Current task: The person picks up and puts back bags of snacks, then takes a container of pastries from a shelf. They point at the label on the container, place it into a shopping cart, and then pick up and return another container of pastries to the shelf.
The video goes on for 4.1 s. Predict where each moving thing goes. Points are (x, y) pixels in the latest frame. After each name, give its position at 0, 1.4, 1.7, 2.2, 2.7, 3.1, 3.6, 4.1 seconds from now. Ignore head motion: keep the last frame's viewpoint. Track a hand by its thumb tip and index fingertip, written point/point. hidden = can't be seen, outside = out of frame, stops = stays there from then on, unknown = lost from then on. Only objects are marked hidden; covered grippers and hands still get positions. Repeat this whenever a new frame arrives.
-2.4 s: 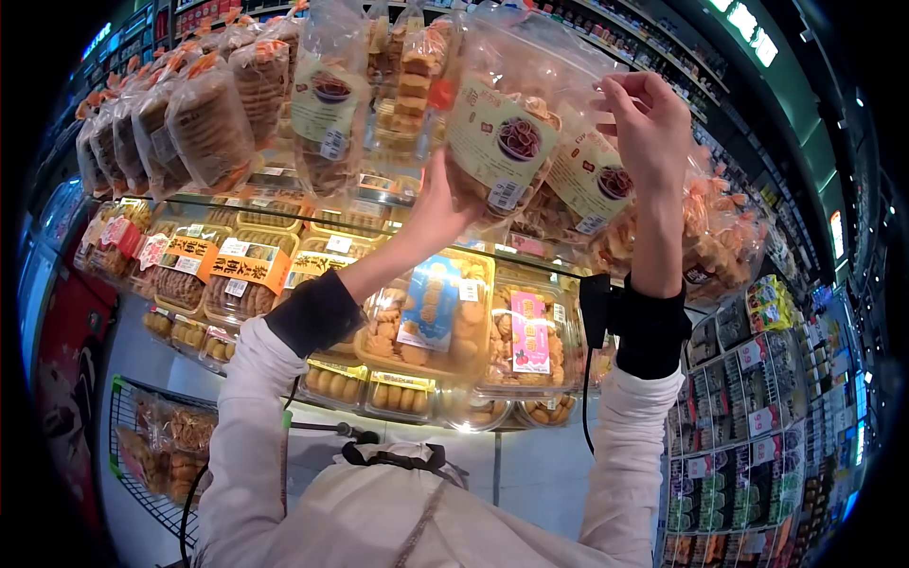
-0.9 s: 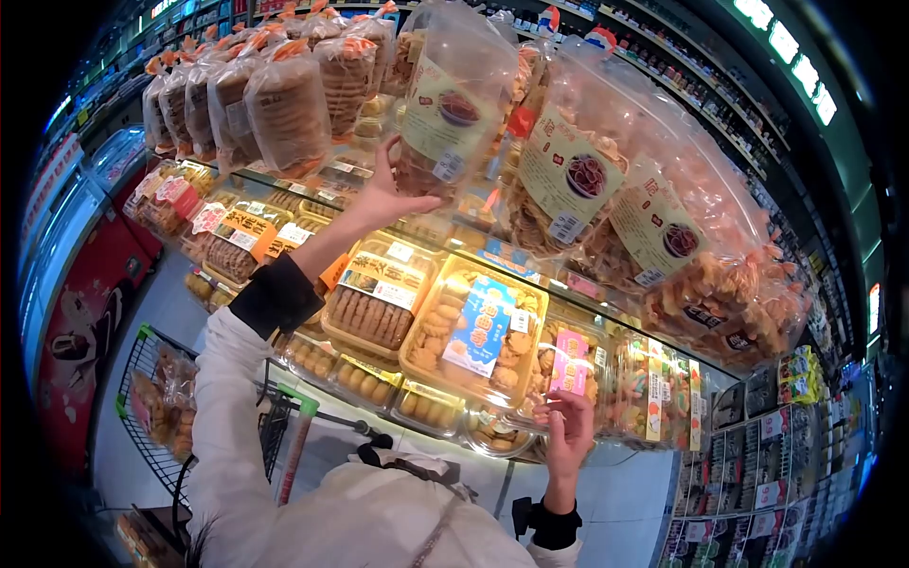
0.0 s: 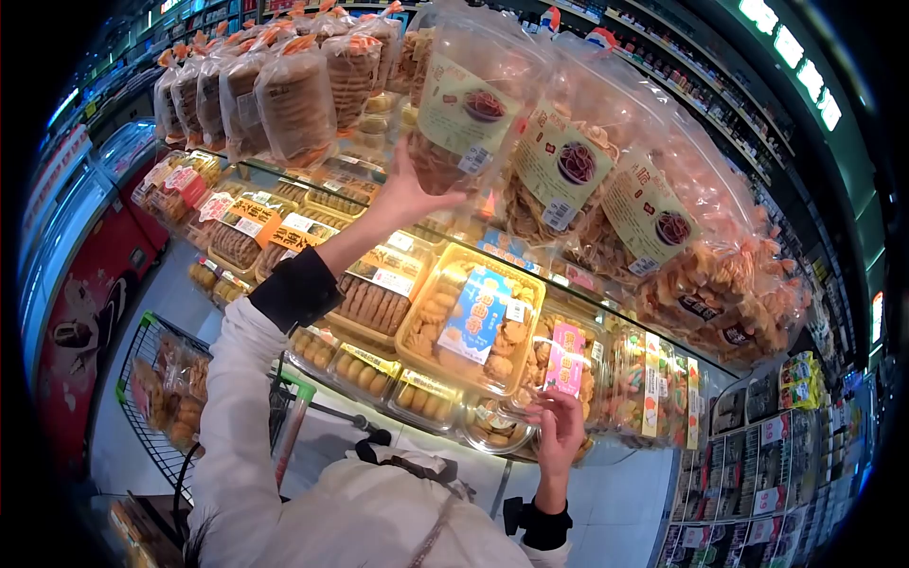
shopping cart with green-trimmed handle: (179, 398) (194, 416) (183, 404) (157, 392) (152, 376) (157, 369) (133, 334) (133, 334)
bag of stacked cookies with orange tie: (352, 75) (352, 75) (352, 75) (352, 75) (352, 75) (352, 75) (352, 75) (347, 46)
left hand: (455, 195)/(405, 134) (268, 532)/(257, 522) (252, 524)/(243, 516) (213, 497)/(208, 491) (197, 477)/(198, 474) (177, 374)/(175, 364) (207, 227)/(211, 213) (247, 161)/(255, 146)
right hand: (545, 410)/(551, 394) (299, 445)/(286, 429) (289, 441)/(287, 432) (253, 418)/(250, 411) (234, 404)/(233, 396) (238, 406)/(235, 401) (213, 218)/(212, 209) (339, 19)/(353, 14)

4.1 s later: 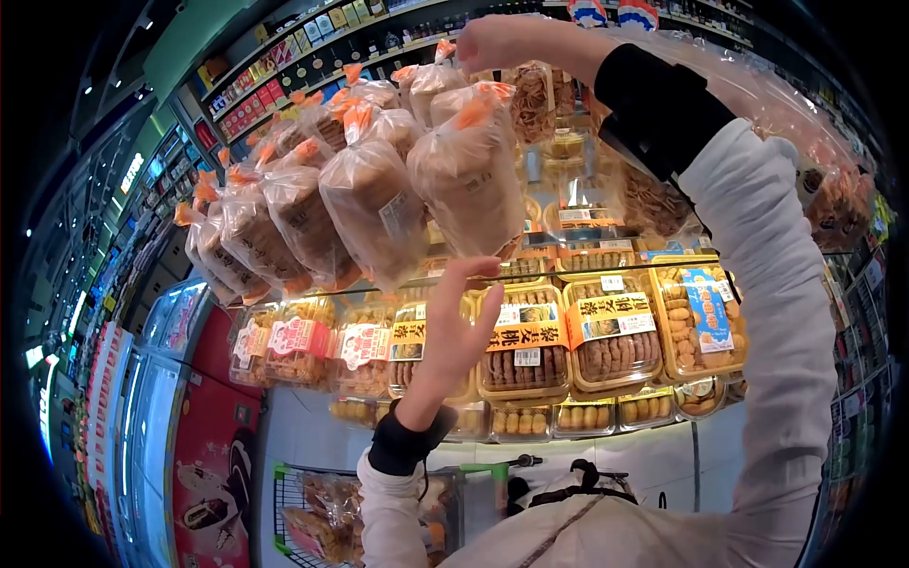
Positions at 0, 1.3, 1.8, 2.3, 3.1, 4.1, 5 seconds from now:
bag of stacked cookies with orange tie: (469, 102) hidden (622, 87) (620, 166) (589, 176) (569, 171) (571, 174)

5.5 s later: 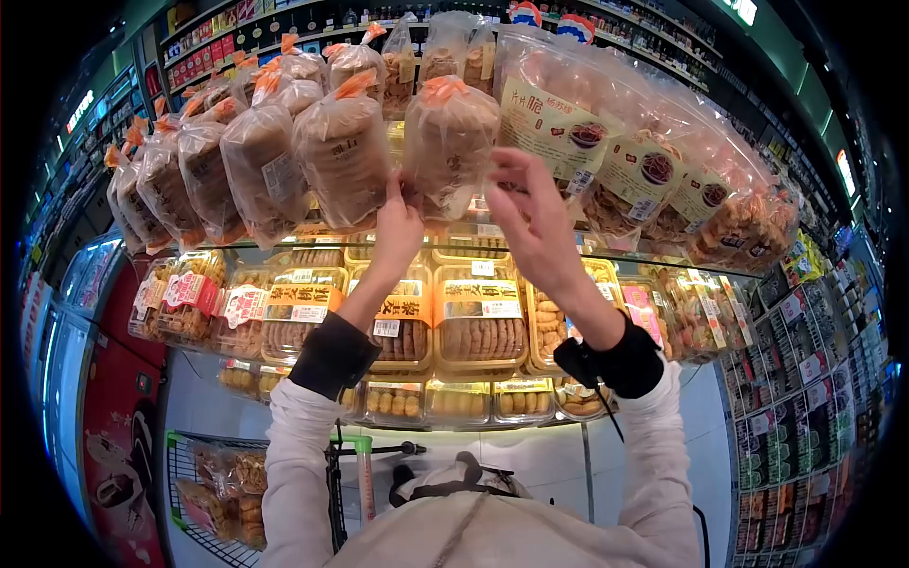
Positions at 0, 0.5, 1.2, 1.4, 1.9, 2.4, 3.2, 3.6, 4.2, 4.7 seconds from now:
bag of stacked cookies with orange tie: (449, 148) (449, 145) (458, 141) (452, 142) (451, 143) (441, 148) (443, 153) (440, 167) stops
left hand: (409, 200)/(404, 170) (431, 206)/(401, 178) (424, 161)/(410, 154) (435, 175)/(410, 171) (454, 205)/(402, 172) (459, 216)/(402, 179) (436, 246)/(398, 196) (501, 275)/(481, 211) (545, 246)/(517, 194) outside
right hand: (487, 196)/(500, 154) (443, 217)/(481, 173) (450, 219)/(482, 170) (464, 210)/(488, 163) (464, 207)/(481, 170) (466, 207)/(476, 168) (596, 185)/(612, 174) (593, 185)/(591, 185) (598, 186)/(596, 184) (731, 506)/(731, 449)

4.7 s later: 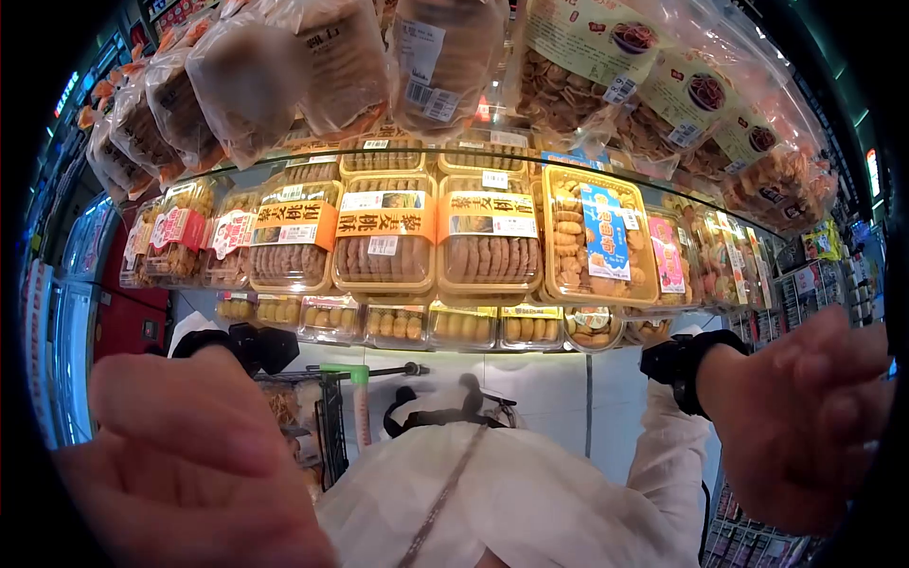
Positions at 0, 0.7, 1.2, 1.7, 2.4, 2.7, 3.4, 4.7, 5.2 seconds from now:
bag of stacked cookies with orange tie: (341, 68) (341, 68) (341, 68) (341, 68) (341, 68) (348, 62) (338, 64) (326, 57) (328, 56)

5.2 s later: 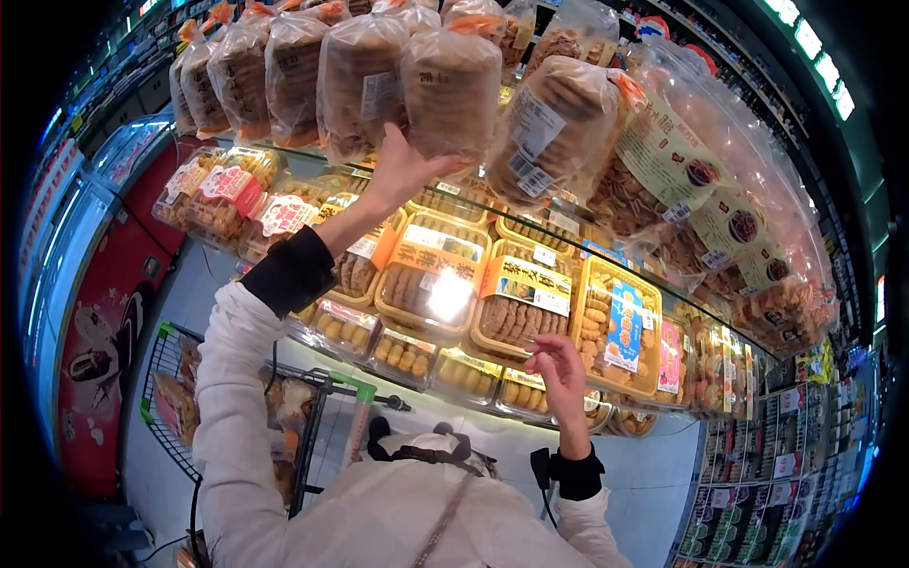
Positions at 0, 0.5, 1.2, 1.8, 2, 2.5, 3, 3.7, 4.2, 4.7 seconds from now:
shopping cart with green-trimmed handle: (277, 419) (277, 419) (236, 433) (221, 457) (224, 462) (238, 466) (276, 480) (350, 508) (372, 537) (395, 551)
left hand: (458, 158)/(411, 126) (344, 291)/(334, 261) (339, 526)/(319, 513) (342, 556)/(330, 559) (339, 557)/(327, 560) (338, 556)/(329, 563) (367, 560)/outside (413, 566)/outside outside outside
right hand: (539, 356)/(538, 339) (526, 383)/(522, 371) (373, 457)/(340, 439) (365, 441)/(364, 431) (363, 443)/(363, 435) (361, 447)/(357, 441) (383, 476)/(374, 460) (448, 511)/(442, 484) (467, 514)/(469, 495) (493, 529)/(496, 514)

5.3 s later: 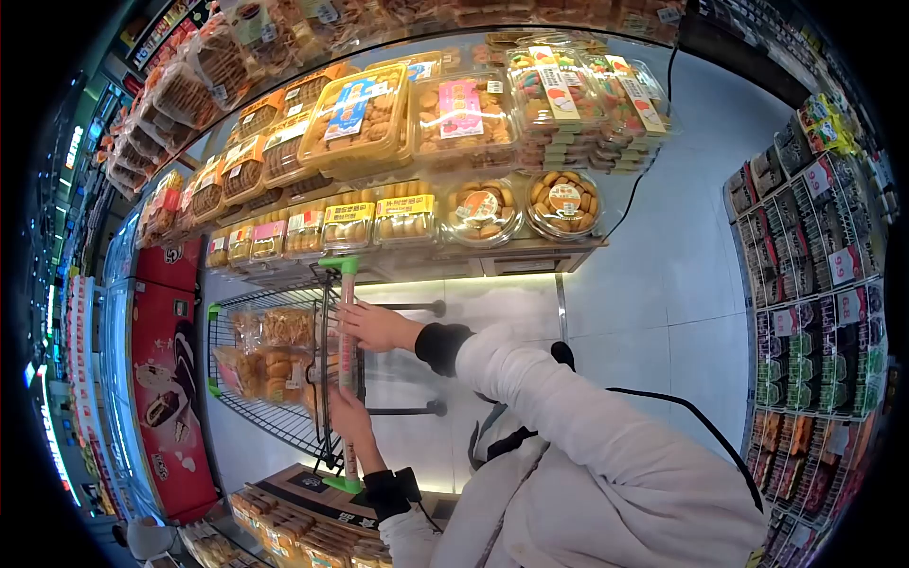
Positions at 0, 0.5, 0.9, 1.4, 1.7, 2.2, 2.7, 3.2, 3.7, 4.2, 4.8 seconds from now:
shopping cart with green-trimmed handle: (277, 362) (323, 343) (348, 330) (366, 320) (367, 320) (376, 316) (398, 304) (417, 297) stops
round clear pastry container with orange label: (564, 203) (564, 203) (564, 203) (564, 203) (564, 203) (564, 203) (563, 204) (563, 205) (572, 216) (584, 257) (573, 269)
left hand: (343, 387)/(339, 389) (385, 362)/(359, 355) (399, 352)/(373, 351) (419, 354)/(389, 354) (427, 359)/(398, 360) (446, 364)/(419, 364) (470, 365)/(447, 368) (496, 353)/(472, 357) (506, 341)/(480, 345) (565, 311)/(550, 296) (556, 305)/(536, 304)
right hand: (359, 342)/(340, 328) (574, 316)/(573, 306) (594, 342)/(596, 334) (562, 354)/(562, 352) (564, 331)/(563, 333) (596, 242)/(587, 249) (587, 226)/(582, 230) (588, 225)/(588, 226) (599, 239)/(595, 237) (626, 271)/(617, 267) (623, 281)/(612, 278)

